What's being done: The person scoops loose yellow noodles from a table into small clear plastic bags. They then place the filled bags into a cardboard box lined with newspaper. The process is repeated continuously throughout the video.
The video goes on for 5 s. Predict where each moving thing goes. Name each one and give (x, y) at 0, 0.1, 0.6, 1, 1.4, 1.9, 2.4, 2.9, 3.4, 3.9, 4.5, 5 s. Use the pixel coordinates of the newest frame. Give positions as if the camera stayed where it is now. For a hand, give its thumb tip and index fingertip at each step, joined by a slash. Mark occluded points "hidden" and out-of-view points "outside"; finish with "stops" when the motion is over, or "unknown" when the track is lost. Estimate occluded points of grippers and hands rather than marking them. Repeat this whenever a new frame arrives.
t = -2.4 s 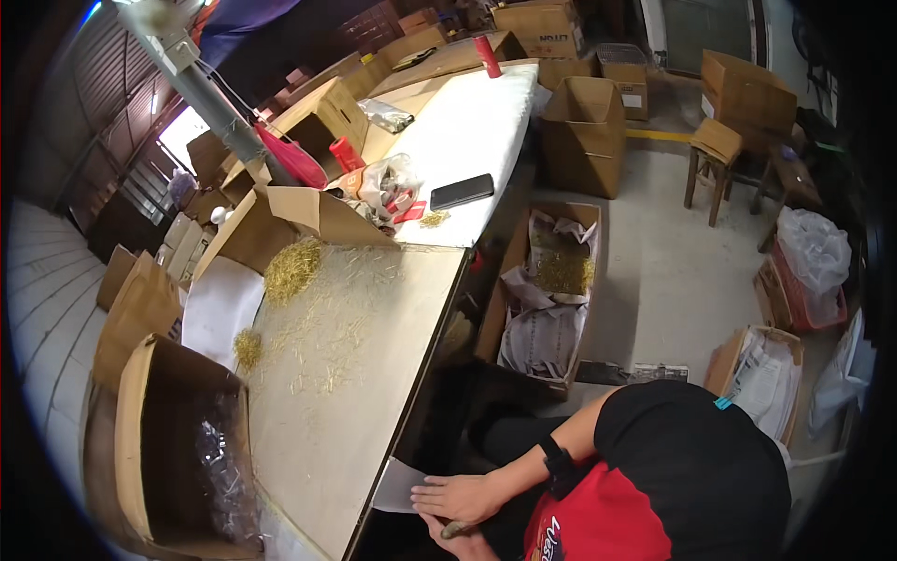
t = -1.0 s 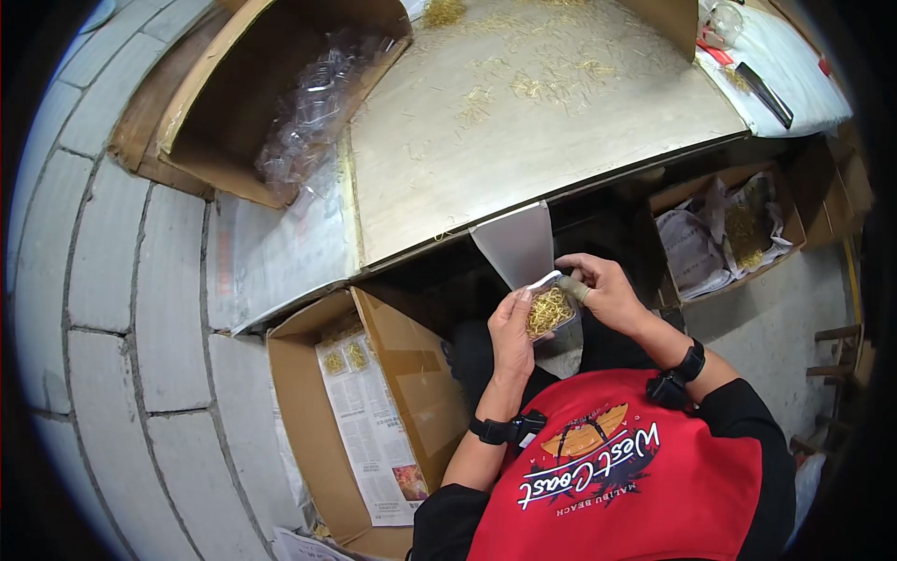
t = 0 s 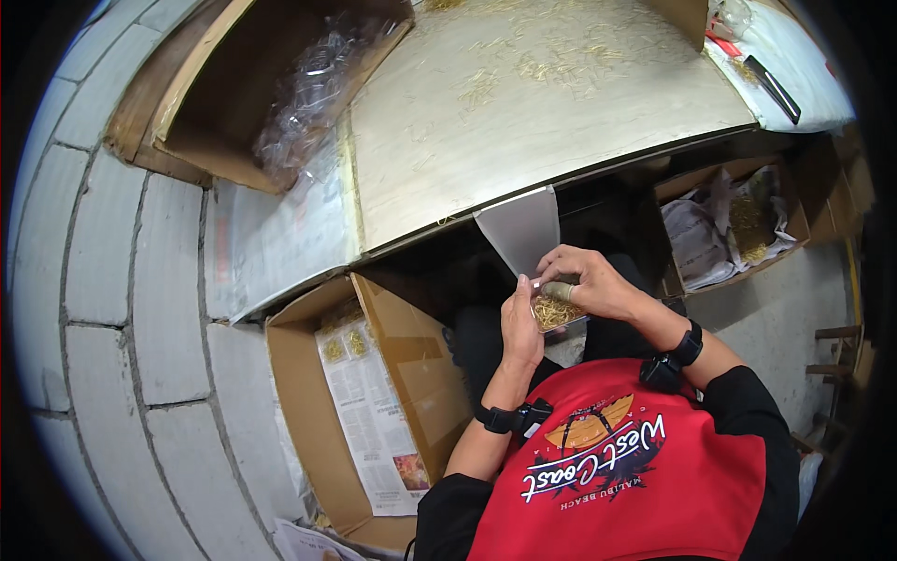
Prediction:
small clear plastic box: (555, 309) (558, 306) (552, 299) (543, 289) (469, 281) (311, 374) (340, 373) stops
small clear plastic box: hidden hidden hidden hidden hidden hidden hidden hidden hidden (433, 174) (442, 229) (536, 307)
left hand: (518, 277)/(550, 279) (518, 276)/(549, 277) (530, 278)/(541, 273) (516, 274)/(531, 268) (423, 270)/(451, 265) (308, 389)/(311, 385) (352, 410)/(355, 408) (295, 229)/(292, 222) (320, 155)/(309, 140) (442, 194)/(427, 151) (391, 235)/(424, 212) (512, 289)/(533, 292)
right hand: (551, 285)/(546, 279) (553, 283)/(543, 276) (562, 290)/(548, 270) (553, 308)/(541, 257) (547, 272)/(534, 238) (560, 241)/(544, 216) (506, 244)/(480, 228) (489, 12)/outside (438, 67)/(443, 47) (505, 100)/(508, 74) (495, 125)/(498, 103) (478, 161)/(480, 126)

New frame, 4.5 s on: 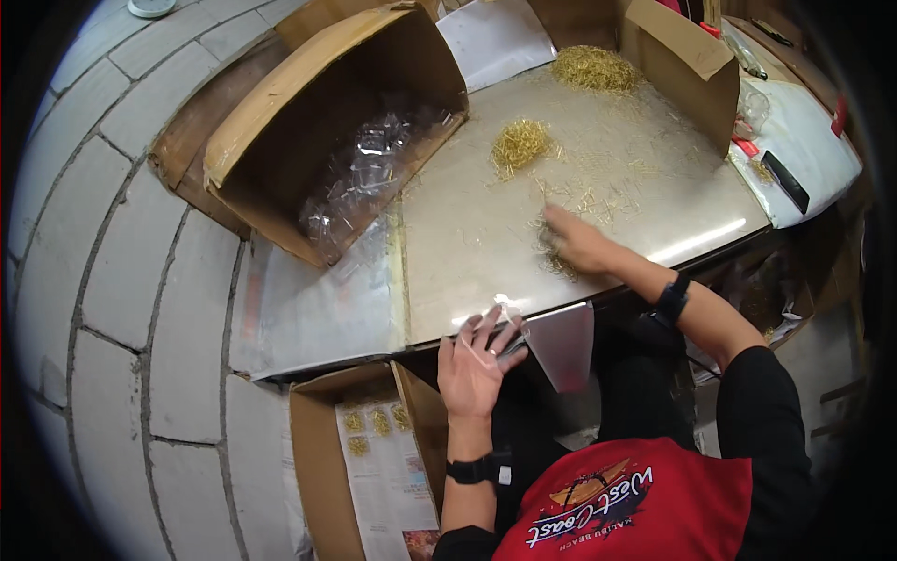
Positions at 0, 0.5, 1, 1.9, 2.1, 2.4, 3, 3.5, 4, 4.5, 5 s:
small clear plastic box: (493, 334) (560, 402) (577, 396) (578, 397) (577, 395) (579, 397) (580, 409) (556, 412) (559, 406) (551, 408) (547, 402)
small clump of golden strands: (520, 143) (520, 143) (520, 143) (526, 188) (515, 185) stops
left hand: (447, 335)/(478, 315) (539, 385)/(558, 389) (548, 376)/(572, 372) (550, 376)/(575, 369) (549, 374)/(572, 367) (551, 375)/(574, 370) (556, 386)/(578, 386) (540, 401)/(553, 392) (551, 390)/(556, 381) (532, 384)/(551, 377) (529, 382)/(547, 369)
right hand: (545, 235)/(547, 211) (525, 268)/(530, 233) (533, 278)/(540, 244) (535, 238)/(532, 211) (524, 256)/(521, 227) (552, 330)/(541, 305) (596, 408)/(573, 399) (585, 377)/(574, 372) (561, 384)/(557, 374) (561, 413)/(546, 401) (551, 409)/(550, 364)

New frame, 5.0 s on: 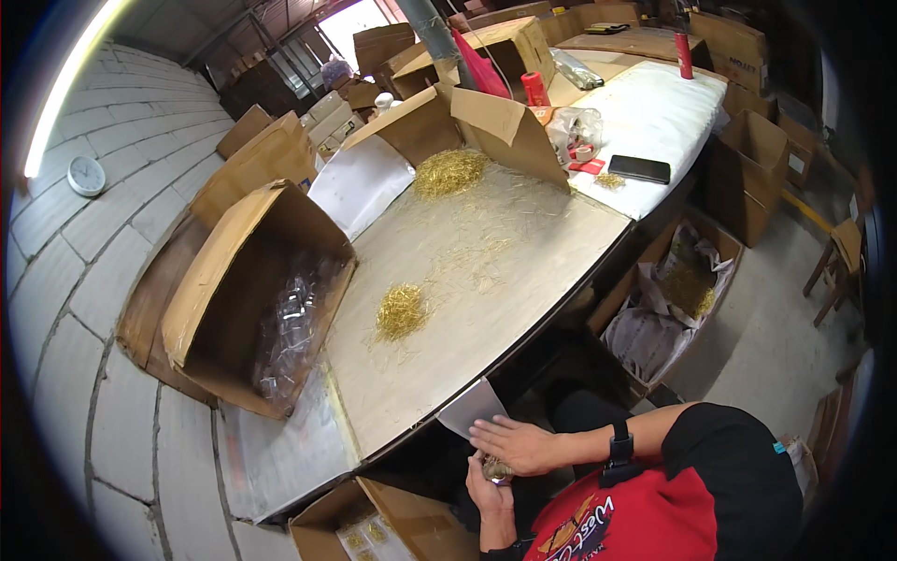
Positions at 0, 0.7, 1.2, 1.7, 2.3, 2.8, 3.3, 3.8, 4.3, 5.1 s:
small clear plastic box: (496, 468) (498, 467) (509, 463) (511, 461) (501, 466) (501, 483) (530, 458) (538, 455) (511, 470) (500, 469)
small clump of golden strands: (401, 310) (401, 310) (401, 310) (401, 310) (401, 310) (389, 297) (378, 296) stops
left hand: (471, 459)/(484, 443) (458, 469)/(481, 454) (486, 459)/(490, 453) (487, 458)/(493, 452) (481, 464)/(488, 456) (480, 483)/(485, 477) (495, 453)/(512, 447) (505, 449)/(527, 443) (481, 464)/(498, 453) (470, 466)/(485, 452)
right hand: (492, 471)/(476, 438) (519, 401)/(511, 400) (507, 446)/(515, 449) (509, 439)/(510, 436) (509, 462)/(492, 455) (410, 328)/(401, 315) (423, 409)/(406, 398) (528, 424)/(513, 420) (516, 460)/(496, 449) (519, 480)/(491, 464)

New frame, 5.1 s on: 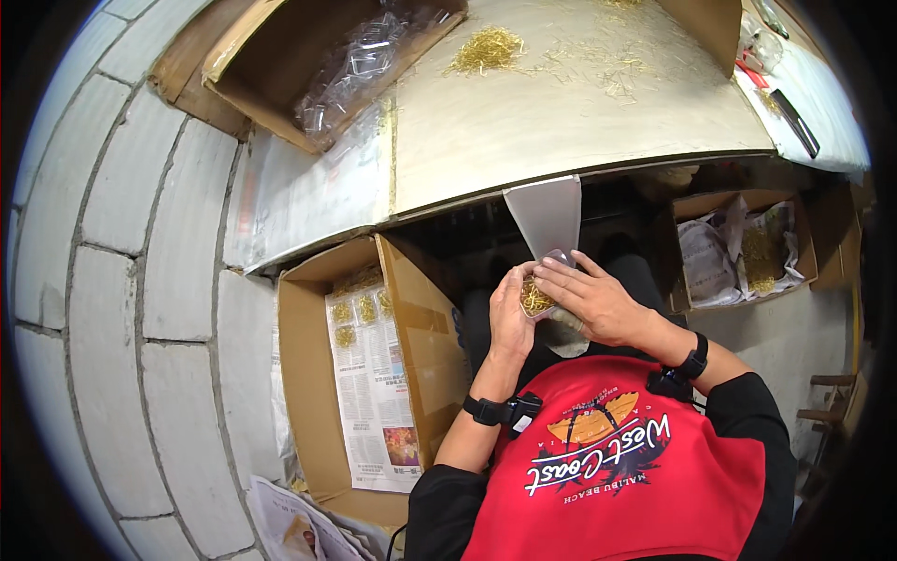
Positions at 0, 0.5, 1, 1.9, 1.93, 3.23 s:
small clear plastic box: (540, 292) (504, 266) (314, 340) (345, 358) stops
left hand: (514, 270)/(536, 263) (460, 249)/(491, 245) (305, 348)/(313, 342) (305, 301)/(307, 298) (308, 268)/(309, 265) (453, 191)/(437, 172)
right hand: (559, 315)/(542, 280) (557, 281)/(539, 246) (619, 255)/(598, 228) (668, 82)/(672, 66) (681, 71)/(688, 61) (446, 178)/(450, 185)

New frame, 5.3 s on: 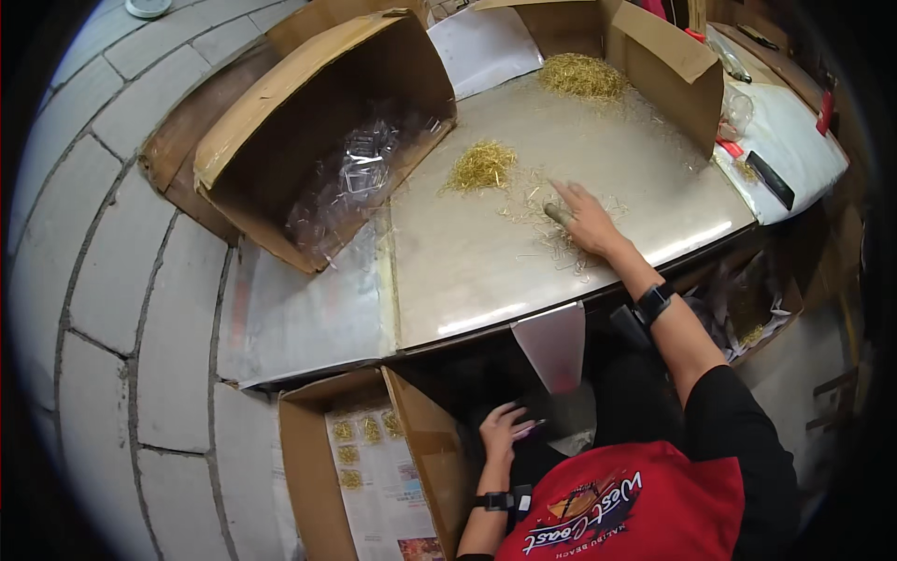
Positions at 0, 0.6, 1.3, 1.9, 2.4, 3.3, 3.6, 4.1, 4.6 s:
small clear plastic box: (523, 425) (564, 400) (563, 406) (551, 412) (567, 397) (549, 412) (549, 406) (547, 393) (559, 401)
left hand: (515, 410)/(514, 405) (542, 385)/(558, 380) (540, 388)/(557, 386) (531, 396)/(543, 395) (542, 378)/(559, 376) (531, 390)/(539, 381) (526, 389)/(539, 378) (528, 396)/(532, 378) (554, 403)/(547, 382)
right hand: (541, 220)/(546, 193) (551, 331)/(537, 306) (579, 409)/(558, 398) (581, 222)/(577, 201) (579, 387)/(563, 373) (558, 430)/(544, 389) (558, 426)/(543, 387) (583, 379)/(574, 358) (565, 378)/(572, 381)

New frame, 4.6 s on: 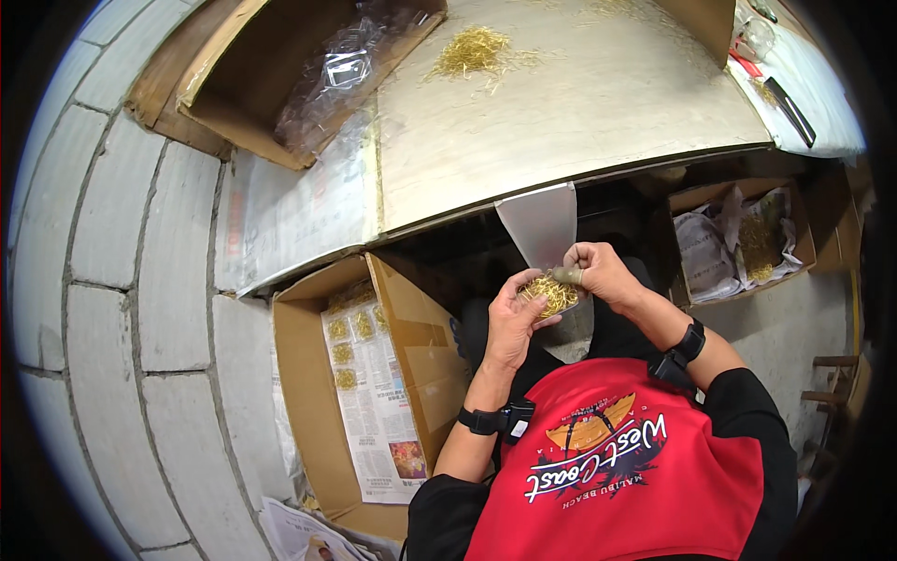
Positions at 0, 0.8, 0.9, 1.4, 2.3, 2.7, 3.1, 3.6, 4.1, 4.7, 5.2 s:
small clear plastic box: (549, 293) (550, 288) (535, 288) (314, 333) hidden hidden hidden hidden hidden hidden hidden
small clear plastic box: hidden hidden hidden hidden hidden hidden hidden hidden (402, 250) (532, 311) (559, 300)
left hand: (543, 295)/(537, 272) (510, 279)/(537, 268) (492, 276)/(522, 265) (294, 341)/(307, 329) (380, 357)/(381, 354) (326, 270)/(332, 268) (313, 171)/(300, 175) (320, 192)/(314, 188) (388, 240)/(381, 235) (508, 284)/(527, 286) (532, 266)/(559, 270)
right hand: (556, 268)/(565, 273) (576, 254)/(577, 270) (586, 245)/(581, 260) (584, 259)/(584, 264) (622, 112)/(620, 90) (669, 35)/(666, 20) (566, 74)/(569, 50) (526, 117)/(532, 92) (546, 97)/(554, 79) (519, 105)/(518, 84) (517, 191)/(512, 166)

